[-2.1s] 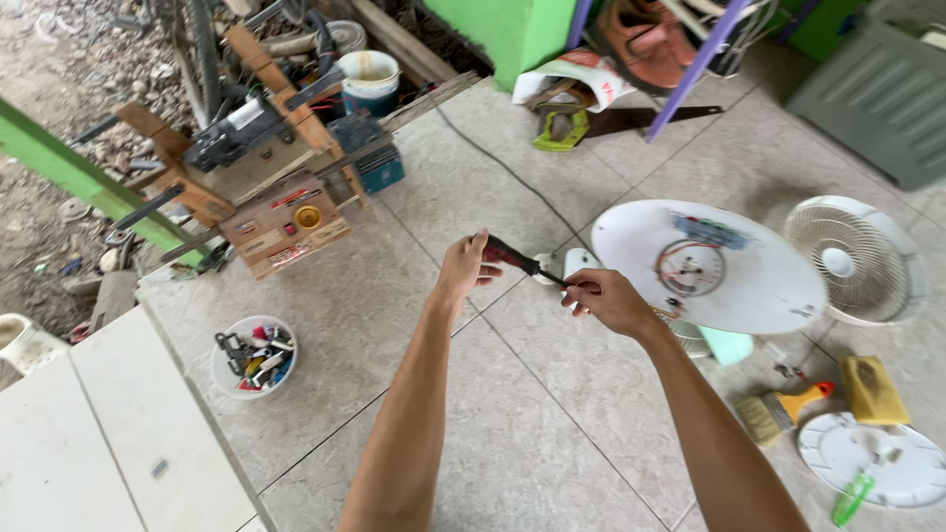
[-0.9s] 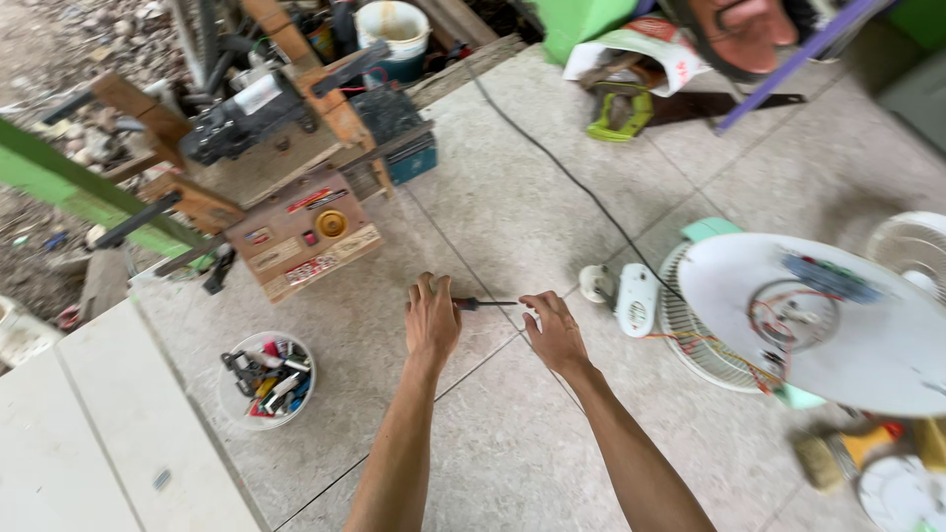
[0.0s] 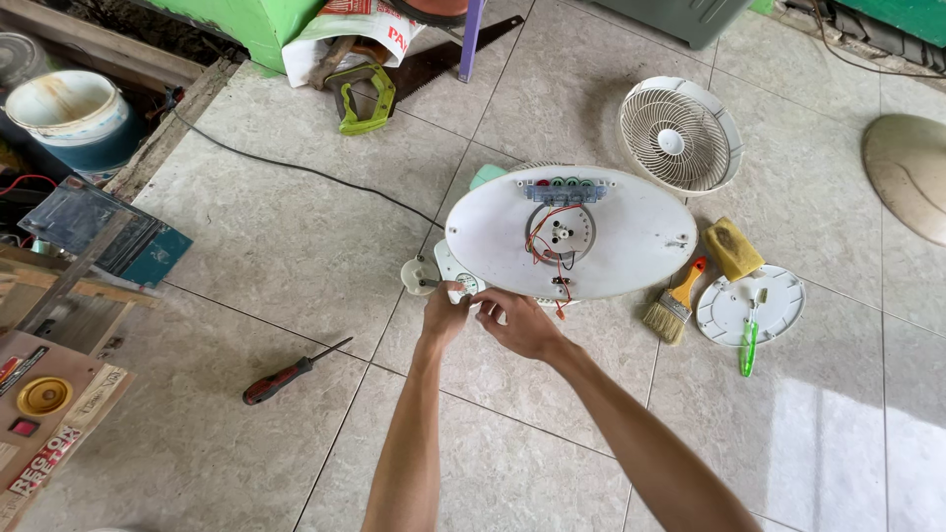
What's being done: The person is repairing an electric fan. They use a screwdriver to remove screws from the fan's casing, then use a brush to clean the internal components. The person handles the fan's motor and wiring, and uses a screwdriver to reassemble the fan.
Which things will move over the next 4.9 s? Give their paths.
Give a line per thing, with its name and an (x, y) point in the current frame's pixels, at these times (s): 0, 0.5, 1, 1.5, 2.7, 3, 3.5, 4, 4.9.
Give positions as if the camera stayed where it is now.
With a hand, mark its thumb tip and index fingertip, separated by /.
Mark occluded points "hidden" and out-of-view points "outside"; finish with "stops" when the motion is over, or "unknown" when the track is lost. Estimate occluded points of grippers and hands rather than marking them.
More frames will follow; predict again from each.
fan body with white oval housing: (569, 232) (569, 232) (569, 232) (569, 232) (544, 223) (506, 237) (510, 217) (514, 203) (504, 136)
white motor plate with gear disc: (458, 273) (456, 287) (451, 293) (651, 246) (700, 228) (652, 215) (623, 159) (641, 187) (623, 105)
left hand: (470, 294)/(459, 283) (442, 285)/(427, 280) (390, 279)/(420, 286) (590, 256)/(610, 259) (467, 258)/(437, 239) (442, 295)/(410, 289) (420, 267)/(415, 253) (403, 204)/(409, 199) (470, 178)/(441, 167)
right hand: (480, 317)/(472, 304) (495, 282)/(475, 320) (547, 307)/(566, 332) (695, 277)/(613, 291) (702, 232)/(686, 206) (647, 214)/(631, 186) (627, 164)/(615, 159) (646, 190)/(636, 180) (631, 94)/(610, 112)

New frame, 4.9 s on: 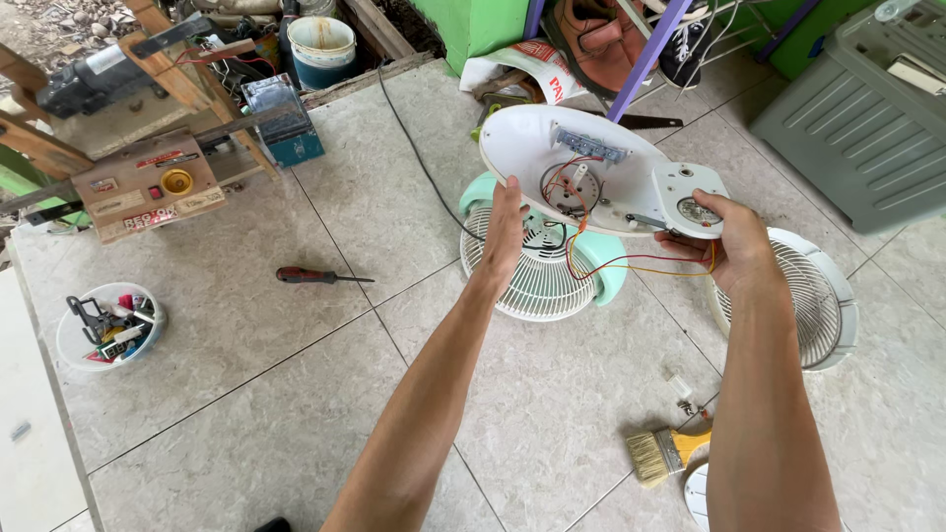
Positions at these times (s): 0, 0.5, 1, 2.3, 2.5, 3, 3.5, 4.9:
fan body with white oval housing: (573, 177) (580, 172) (577, 173) (572, 184) (572, 179) (566, 180) (561, 188) (554, 189)
white motor plate with gear disc: (689, 199) (697, 204) (687, 204) (723, 171) (712, 174) (713, 183) (686, 206) (672, 216)
left hand: (512, 183)/(510, 176) (516, 178)/(515, 186) (519, 166)/(507, 169) (559, 260)/(515, 172) (571, 256)/(519, 175) (539, 253)/(510, 165) (516, 209)/(460, 162) (495, 184)/(520, 220)
right hand: (700, 193)/(680, 206) (705, 199)/(678, 210) (698, 201)/(677, 212) (741, 178)/(721, 173) (732, 175)/(709, 172) (733, 185)/(706, 184) (704, 205)/(682, 204) (687, 217)/(670, 216)

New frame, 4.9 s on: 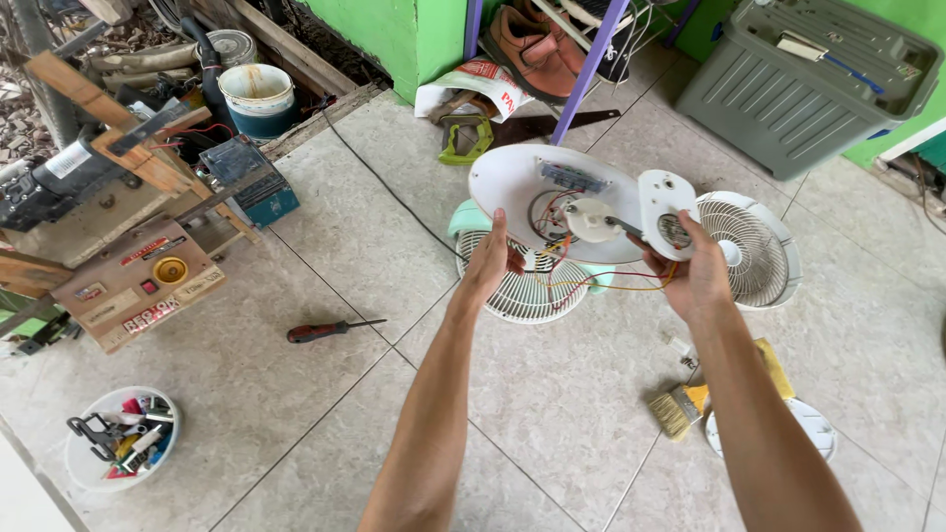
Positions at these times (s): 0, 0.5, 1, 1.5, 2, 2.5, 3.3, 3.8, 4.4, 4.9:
fan body with white oval housing: (556, 207) (535, 190) stops
white motor plate with gear disc: (668, 213) (665, 220) (671, 194) (675, 209) (679, 198) (628, 214) (626, 198) (623, 203) (611, 214) (622, 206)
left hand: (499, 213)/(522, 240) (503, 168)/(502, 158) (570, 188)/(575, 199) (586, 184)/(591, 193) (576, 161)/(597, 181) (601, 163)/(602, 159) (567, 152)/(606, 172) (582, 163)/(605, 158) (578, 166)/(603, 145) (584, 168)/(609, 157)
right hand: (684, 212)/(664, 212) (683, 221)/(665, 214) (689, 195)/(671, 193) (628, 236)/(681, 217) (654, 209)/(695, 192) (617, 225)/(624, 200) (599, 231)/(652, 188) (596, 235)/(645, 187) (589, 242)/(619, 195) (600, 227)/(629, 186)

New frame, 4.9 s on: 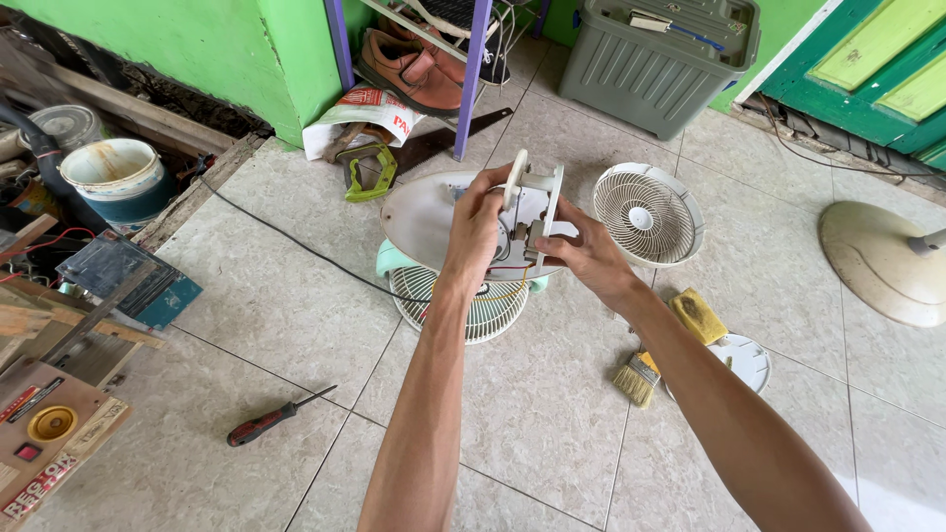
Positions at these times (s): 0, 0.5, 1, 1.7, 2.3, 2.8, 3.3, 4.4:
fan body with white oval housing: (466, 226) (466, 226) (466, 226) (466, 226) (466, 226) (487, 225) (496, 229) (485, 226)
white motor plate with gear disc: (545, 216) (550, 215) (534, 208) (542, 210) (600, 169) (648, 153) (621, 154) (610, 148)
left hand: (499, 189)/(519, 171) (510, 194)/(496, 164) (527, 212)/(507, 177) (524, 208)/(515, 175) (481, 205)/(470, 199) (446, 230)/(440, 238) (505, 234)/(439, 166) (481, 259)/(472, 244)
right hand: (532, 244)/(545, 192) (574, 210)/(530, 216) (573, 196)/(535, 194) (534, 231)/(541, 191) (606, 162)/(604, 146) (671, 131)/(666, 128) (635, 141)/(641, 133) (621, 132)/(633, 130)

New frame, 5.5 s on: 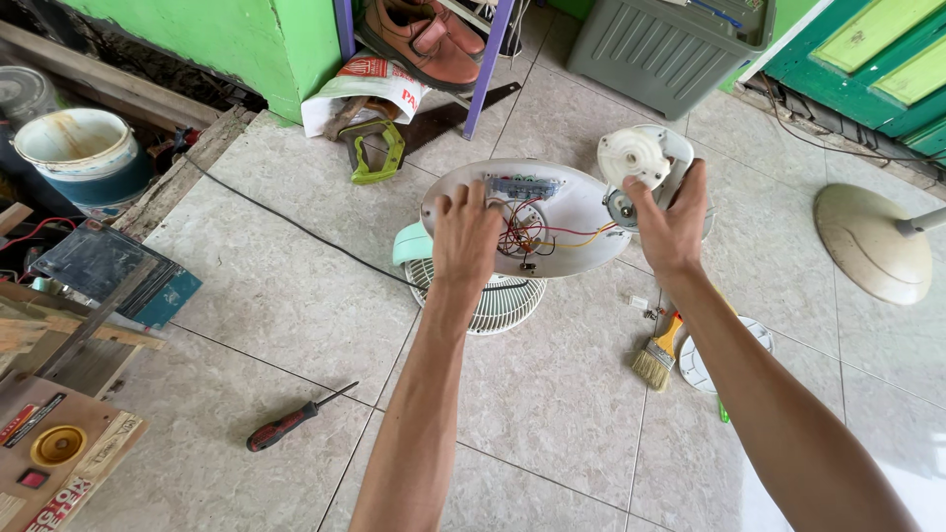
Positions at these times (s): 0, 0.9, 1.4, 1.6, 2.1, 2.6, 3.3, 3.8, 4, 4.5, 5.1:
white motor plate with gear disc: (647, 174) (602, 188) (567, 203) (562, 201) (555, 208) (565, 212) (570, 217) (562, 221) (564, 224) (559, 237) (557, 240)
left hand: (488, 228)/(487, 218) (506, 236)/(507, 207) (518, 245)/(501, 208) (521, 250)/(496, 199) (527, 254)/(500, 203) (527, 253)/(500, 202) (523, 232)/(515, 214) (516, 231)/(509, 212) (517, 224)/(509, 214) (514, 217)/(508, 219) (511, 213)/(511, 211)
right hand: (628, 180)/(659, 161) (578, 214)/(613, 188) (550, 247)/(575, 205) (549, 246)/(570, 207) (558, 248)/(569, 219) (556, 267)/(560, 192) (558, 271)/(560, 198) (557, 279)/(546, 207) (559, 277)/(548, 208) (538, 281)/(563, 214) (530, 261)/(552, 189)

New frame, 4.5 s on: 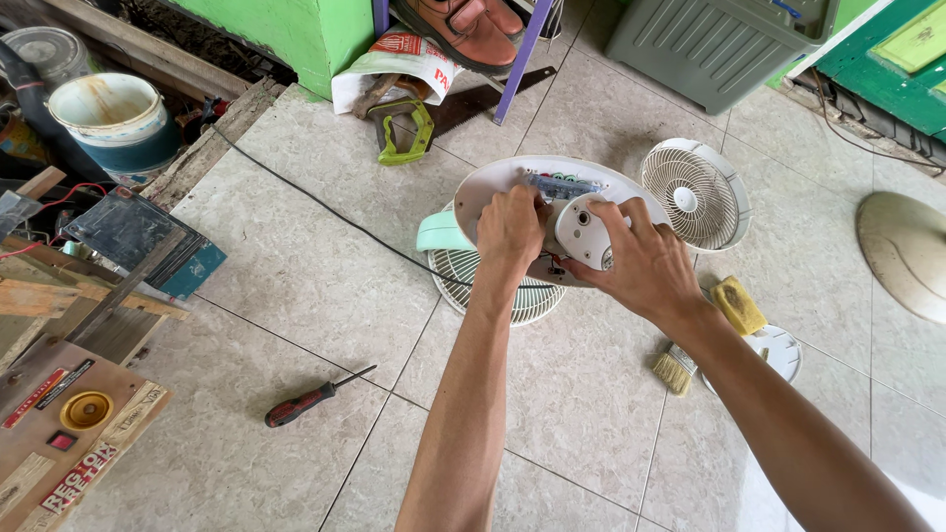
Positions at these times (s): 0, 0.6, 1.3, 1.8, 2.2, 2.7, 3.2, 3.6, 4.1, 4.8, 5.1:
fan body with white oval housing: (553, 222) (553, 221) (547, 224) (555, 225) (555, 228) (564, 238) (555, 235) stops
white motor plate with gear disc: (591, 233) (591, 238) (590, 248) (574, 257) (558, 260) (549, 278) (531, 278) (537, 268) (538, 266) (546, 263) (539, 269)
left hand: (545, 209)/(537, 210) (541, 205)/(541, 202) (525, 211)/(531, 201) (598, 220)/(552, 200) (595, 238)/(568, 197) (598, 253)/(573, 222) (579, 236)/(566, 220) (577, 216)/(546, 214) (589, 253)/(532, 234) (598, 246)/(534, 205) (589, 252)/(537, 203)
right hand: (566, 278)/(598, 210) (561, 257)/(590, 182) (606, 206)/(593, 185) (594, 216)/(602, 195) (588, 226)/(600, 203) (591, 233)/(604, 210) (588, 227)/(597, 209) stops

